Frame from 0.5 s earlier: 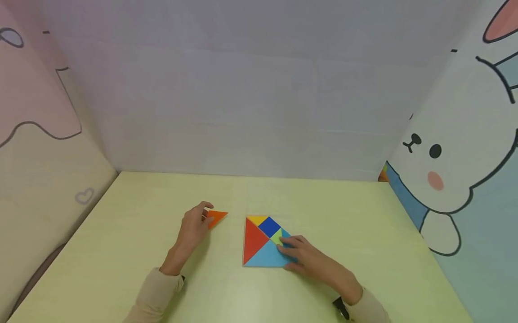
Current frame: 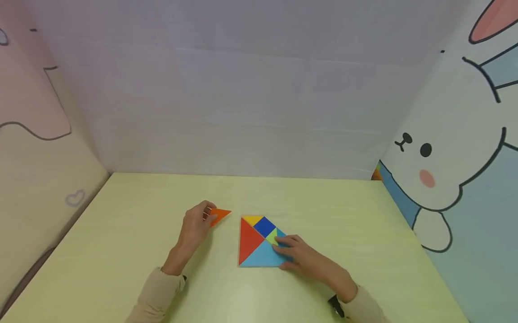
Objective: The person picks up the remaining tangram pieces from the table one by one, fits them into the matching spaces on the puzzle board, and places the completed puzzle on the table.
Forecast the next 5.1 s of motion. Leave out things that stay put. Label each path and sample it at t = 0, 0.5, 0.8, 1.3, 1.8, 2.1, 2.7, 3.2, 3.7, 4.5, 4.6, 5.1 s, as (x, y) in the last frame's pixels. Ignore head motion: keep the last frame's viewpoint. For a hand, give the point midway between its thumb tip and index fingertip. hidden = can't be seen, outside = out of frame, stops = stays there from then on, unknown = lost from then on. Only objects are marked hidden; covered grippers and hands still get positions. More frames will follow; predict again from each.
orange triangle tangram piece: (219, 215) (226, 216) (230, 216) (237, 214) (244, 213) (249, 213) (258, 214) (266, 214) (271, 217) (278, 221) stops
left hand: (215, 213) (223, 213) (227, 212) (234, 210) (240, 208) (245, 207) (256, 208) (263, 207) (269, 208) (277, 213) stops

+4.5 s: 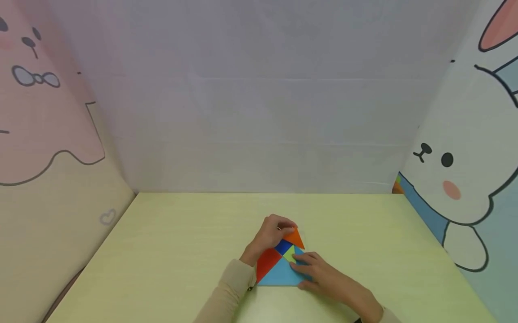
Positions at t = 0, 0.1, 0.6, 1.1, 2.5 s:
left hand: (293, 229) (295, 228) (297, 229) (300, 232) (301, 239)

